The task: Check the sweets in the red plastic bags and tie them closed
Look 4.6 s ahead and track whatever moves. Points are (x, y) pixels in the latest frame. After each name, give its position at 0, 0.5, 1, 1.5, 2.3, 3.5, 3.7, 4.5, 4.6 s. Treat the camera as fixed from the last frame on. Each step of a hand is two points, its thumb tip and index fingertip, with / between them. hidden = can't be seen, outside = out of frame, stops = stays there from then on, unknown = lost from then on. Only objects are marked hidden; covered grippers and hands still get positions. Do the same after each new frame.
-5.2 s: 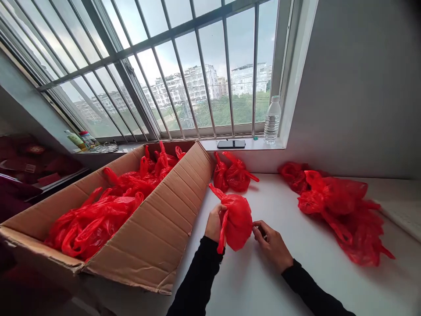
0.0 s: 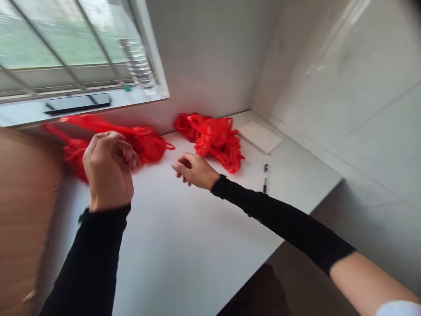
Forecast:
red plastic bag of sweets: (212, 136) (212, 136) (212, 136) (212, 136) (188, 185) (181, 191) (183, 190) (185, 197) (184, 200)
left hand: (141, 135)/(149, 137) (324, 227)/(340, 229) (314, 239)/(302, 235) unknown
right hand: (179, 167)/(180, 173) (214, 94)/(214, 99) (248, 87)/(250, 86) (214, 125)/(215, 119) (192, 163)/(191, 156) (195, 160)/(194, 158) (192, 171)/(190, 168) (196, 188)/(197, 189) (202, 183)/(204, 185)

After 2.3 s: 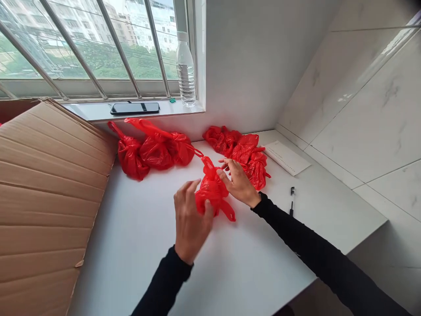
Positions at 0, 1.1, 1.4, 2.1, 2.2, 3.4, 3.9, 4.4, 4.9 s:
red plastic bag of sweets: (212, 190) (206, 195) (211, 194) (211, 202) (209, 204) (201, 214) (202, 221) (200, 224) (201, 225)
left hand: (210, 201)/(211, 190) (231, 206)/(236, 205) (206, 201)/(208, 196) (203, 205)/(205, 200) (195, 203)/(198, 201) (196, 217)/(183, 204) (181, 218)/(173, 203) (175, 221)/(163, 210) (172, 218)/(164, 207)
right hand: (219, 170)/(218, 163) (222, 168)/(221, 166) (219, 177)/(217, 174) (220, 195)/(220, 196) (227, 191)/(228, 194) (215, 216)/(212, 205) (225, 215)/(212, 215) (214, 213)/(206, 216) (219, 230)/(219, 232)

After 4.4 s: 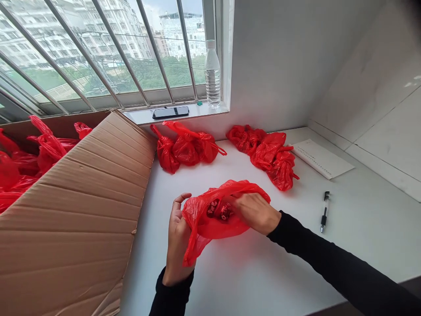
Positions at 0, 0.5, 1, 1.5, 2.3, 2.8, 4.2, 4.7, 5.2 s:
red plastic bag of sweets: (222, 213) (224, 214) (224, 215) (225, 213) (229, 215) (239, 208) (227, 225) (228, 233) (230, 238)
left hand: (203, 206)/(192, 196) (200, 204)/(193, 194) (204, 203)/(197, 194) (205, 204)/(199, 192) (192, 215)/(195, 202) (179, 220)/(189, 209) (182, 216)/(182, 198) (165, 205)/(190, 214) (155, 210)/(179, 219)
right hand: (235, 205)/(228, 208) (240, 222)/(240, 223) (240, 210)/(230, 209) unknown

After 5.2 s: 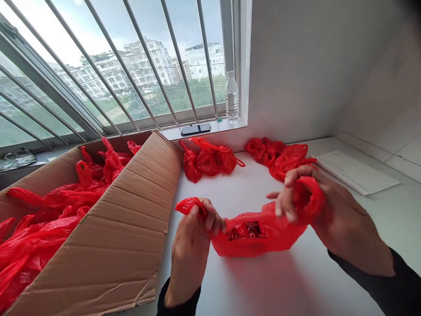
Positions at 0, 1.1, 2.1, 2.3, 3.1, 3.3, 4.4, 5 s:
red plastic bag of sweets: (253, 233) (261, 255) (253, 239) (252, 239) (248, 235) (236, 229) (186, 180) (186, 186)
red plastic bag of sweets: (303, 169) (303, 169) (303, 169) (303, 169) (303, 169) (303, 169) (303, 169) (278, 190)
left hand: (193, 206)/(211, 215) (278, 259)/(277, 239) (241, 210)/(249, 223) (248, 230)/(252, 229) (217, 222)/(222, 204) (191, 220)/(198, 212) (199, 189)/(194, 183) (257, 212)/(259, 199)
right hand: (306, 179)/(287, 188) (252, 229)/(229, 202) (255, 225)/(253, 224) (252, 204)/(239, 206) (260, 203)/(260, 209) (265, 217)/(267, 225) (293, 188)/(288, 188) (284, 206)/(283, 192)

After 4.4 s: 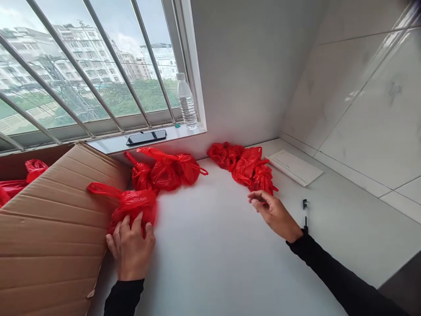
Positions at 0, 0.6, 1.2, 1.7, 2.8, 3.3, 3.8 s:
red plastic bag of sweets: (262, 178) (240, 219) (227, 241) (218, 238) (207, 211) (202, 218) (197, 217)
left hand: (151, 221)/(146, 213) (222, 235)/(223, 219) (201, 232)/(202, 232) (193, 228)/(195, 220) (195, 204)/(175, 187) (176, 212)/(175, 215) (171, 224)/(176, 221)
right hand: (253, 200)/(249, 199) (246, 222)/(245, 205) (256, 223)/(248, 216) (257, 215)/(254, 209) (229, 230)/(214, 242) unknown

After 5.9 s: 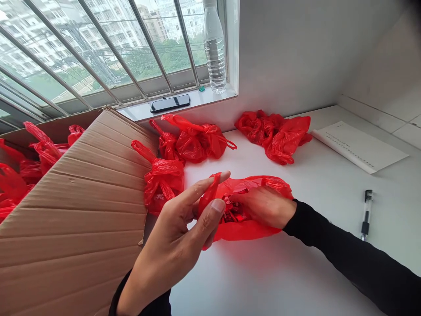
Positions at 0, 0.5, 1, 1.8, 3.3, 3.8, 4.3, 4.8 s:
red plastic bag of sweets: (242, 208) (245, 212) (250, 210) (250, 203) hidden hidden (244, 200) (247, 218)
left hand: (225, 200)/(223, 175) (224, 203)/(224, 176) (225, 210)/(226, 188) (226, 202)/(221, 173) unknown

